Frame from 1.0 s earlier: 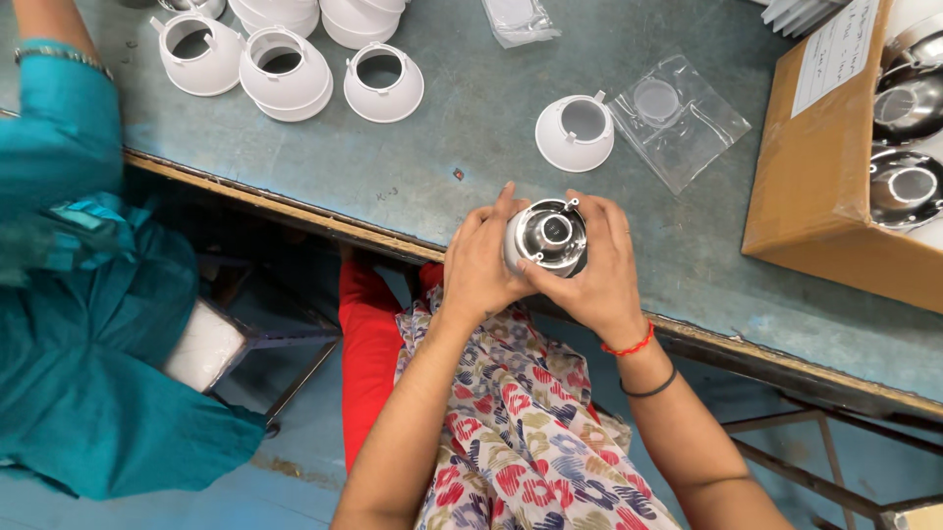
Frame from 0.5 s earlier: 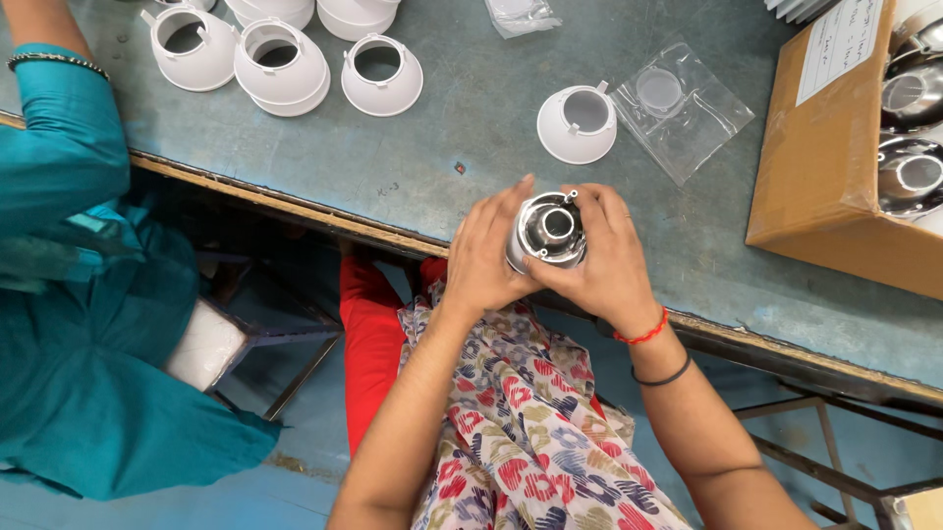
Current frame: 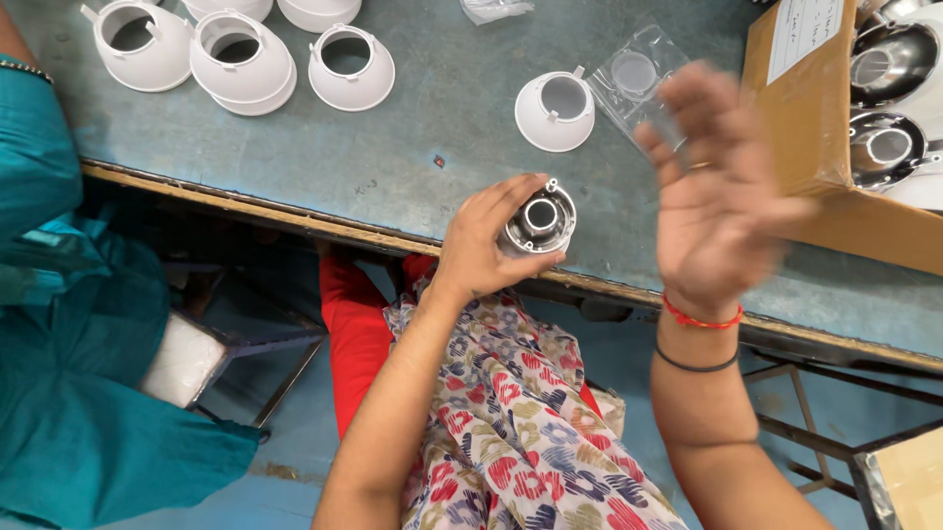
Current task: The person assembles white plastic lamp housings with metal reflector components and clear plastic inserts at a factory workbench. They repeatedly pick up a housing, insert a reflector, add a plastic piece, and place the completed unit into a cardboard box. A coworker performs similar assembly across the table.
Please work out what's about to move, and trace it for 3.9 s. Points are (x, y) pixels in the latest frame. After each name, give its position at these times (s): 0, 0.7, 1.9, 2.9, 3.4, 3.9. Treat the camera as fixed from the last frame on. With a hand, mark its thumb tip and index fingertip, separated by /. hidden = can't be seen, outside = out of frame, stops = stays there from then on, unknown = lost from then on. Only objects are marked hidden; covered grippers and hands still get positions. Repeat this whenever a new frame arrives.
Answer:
white lamp housing with metal reflector: (536, 221) (534, 220) (526, 232) (518, 234) (661, 163) hidden
left hand: (559, 261)/(540, 175) (554, 254)/(543, 179) (544, 259)/(511, 189) (532, 271)/(482, 186) unknown
right hand: (762, 214)/(712, 88) (689, 158)/(646, 76) (525, 275)/(538, 195) (602, 191)/(586, 117) (638, 217)/(714, 148) outside

